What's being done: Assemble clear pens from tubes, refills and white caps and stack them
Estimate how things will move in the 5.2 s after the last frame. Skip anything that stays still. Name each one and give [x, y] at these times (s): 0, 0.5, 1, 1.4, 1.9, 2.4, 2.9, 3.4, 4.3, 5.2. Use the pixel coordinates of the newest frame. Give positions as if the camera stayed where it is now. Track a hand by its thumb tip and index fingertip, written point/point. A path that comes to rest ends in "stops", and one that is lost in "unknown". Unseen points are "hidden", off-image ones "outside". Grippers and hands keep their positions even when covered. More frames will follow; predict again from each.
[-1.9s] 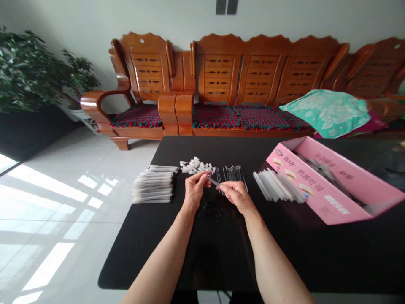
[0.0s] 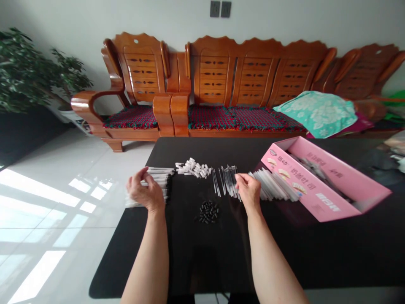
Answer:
clear pen tube: hidden [254, 180] [246, 178] [241, 177] [236, 176] [235, 176] [236, 177] [241, 174] [250, 175] [235, 176]
left hand: [145, 175]/[148, 168] [196, 179]/[199, 176] [205, 187]/[208, 186] [208, 189]/[212, 189] [216, 191]/[215, 185] [216, 190]/[211, 186] [204, 187]/[203, 189] [208, 185]/[206, 182] [209, 186]/[210, 186] [210, 192]/[210, 191]
right hand: [237, 175]/[234, 177] [257, 180]/[257, 185] [248, 174]/[247, 181] [242, 174]/[241, 178] [236, 176]/[235, 174] [235, 177]/[235, 174] [236, 177]/[235, 174] [240, 175]/[242, 174] [250, 173]/[252, 173] [236, 177]/[236, 175]

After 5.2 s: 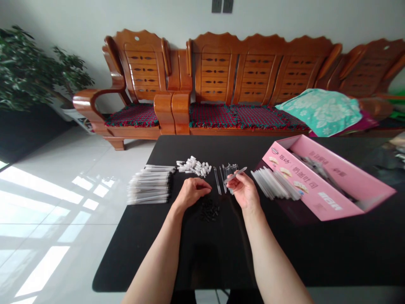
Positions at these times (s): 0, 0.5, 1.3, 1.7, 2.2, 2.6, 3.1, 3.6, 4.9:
left hand: [211, 190]/[212, 189] [211, 198]/[214, 200] [210, 182]/[212, 180] [212, 183]/[211, 182] [214, 185]/[212, 183] [214, 184]/[211, 184] [214, 183]/[211, 184] [216, 183]/[211, 183] [213, 178]/[213, 184]
right hand: [238, 175]/[237, 173] [238, 175]/[238, 173] [235, 176]/[235, 173] [233, 176]/[234, 174] [230, 176]/[233, 175] stops

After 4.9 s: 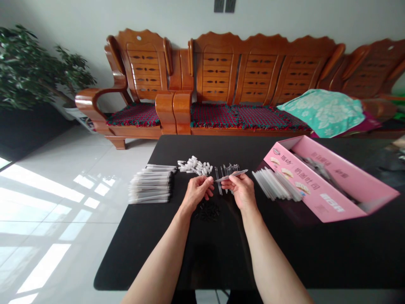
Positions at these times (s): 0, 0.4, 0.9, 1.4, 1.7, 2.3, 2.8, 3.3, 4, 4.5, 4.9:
left hand: [214, 179]/[214, 185] [216, 180]/[214, 182] [214, 178]/[214, 183] [213, 178]/[215, 186] [218, 183]/[214, 184] [218, 185]/[215, 188] [212, 187]/[212, 188] [207, 197]/[208, 198] [203, 180]/[207, 172] [206, 180]/[209, 175] [206, 177]/[209, 175]

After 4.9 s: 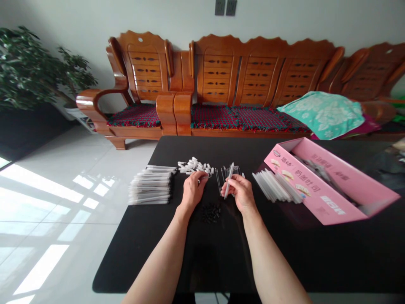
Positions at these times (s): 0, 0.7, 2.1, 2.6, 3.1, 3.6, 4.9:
clear pen tube: [229, 180] [213, 182] [214, 185] [139, 179] [141, 182] hidden hidden
left hand: [206, 178]/[209, 176] [202, 172]/[205, 175] [204, 173]/[207, 174] [124, 176]/[133, 174] [123, 181]/[131, 179] [160, 172]/[159, 169] [161, 171]/[160, 168]
right hand: [228, 179]/[227, 180] [219, 187]/[215, 189] [223, 182]/[217, 187] [230, 178]/[224, 179] stops

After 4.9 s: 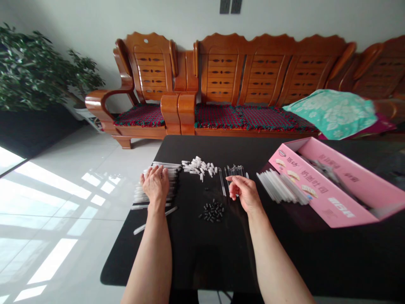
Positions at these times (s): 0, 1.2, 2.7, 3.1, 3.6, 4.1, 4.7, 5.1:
clear pen: [154, 220] [146, 206] [151, 207] stops
clear pen tube: hidden hidden [260, 180] [253, 183] [258, 172] [244, 175] [249, 174] [256, 173]
left hand: [166, 170]/[165, 166] [160, 201]/[161, 203] [212, 183]/[216, 183] [226, 193]/[224, 188] [214, 189]/[217, 185] [211, 189]/[216, 184] [213, 185]/[212, 181] [213, 183]/[213, 181]
right hand: [234, 177]/[228, 179] [235, 177]/[229, 178] [263, 186]/[264, 186] [254, 185]/[257, 187] [258, 177]/[256, 178] [242, 174]/[241, 177] [248, 172]/[248, 176] [257, 173]/[257, 174]

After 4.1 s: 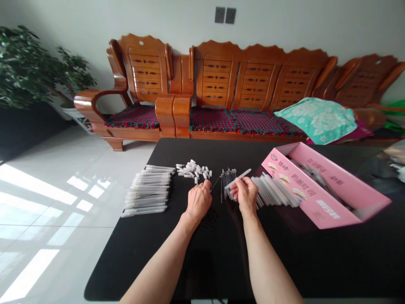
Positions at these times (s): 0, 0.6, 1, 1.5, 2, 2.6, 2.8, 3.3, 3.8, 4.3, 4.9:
clear pen tube: [238, 178] [242, 177] [250, 177] [247, 177] [243, 178] [237, 181] [233, 182] [230, 181] stops
left hand: [206, 193]/[210, 188] [207, 189]/[207, 185] [207, 187]/[207, 185] [208, 188]/[208, 185] [206, 187]/[206, 185] [199, 177]/[198, 178] [201, 187]/[201, 185] [217, 192]/[213, 190] [216, 192]/[212, 190] stops
right hand: [236, 177]/[235, 181] [241, 176]/[242, 180] [250, 177]/[250, 178] [247, 177]/[246, 179] [241, 179]/[242, 179] [238, 181]/[235, 180] [235, 183]/[232, 181] [229, 181]/[229, 182] [227, 182]/[227, 182] stops

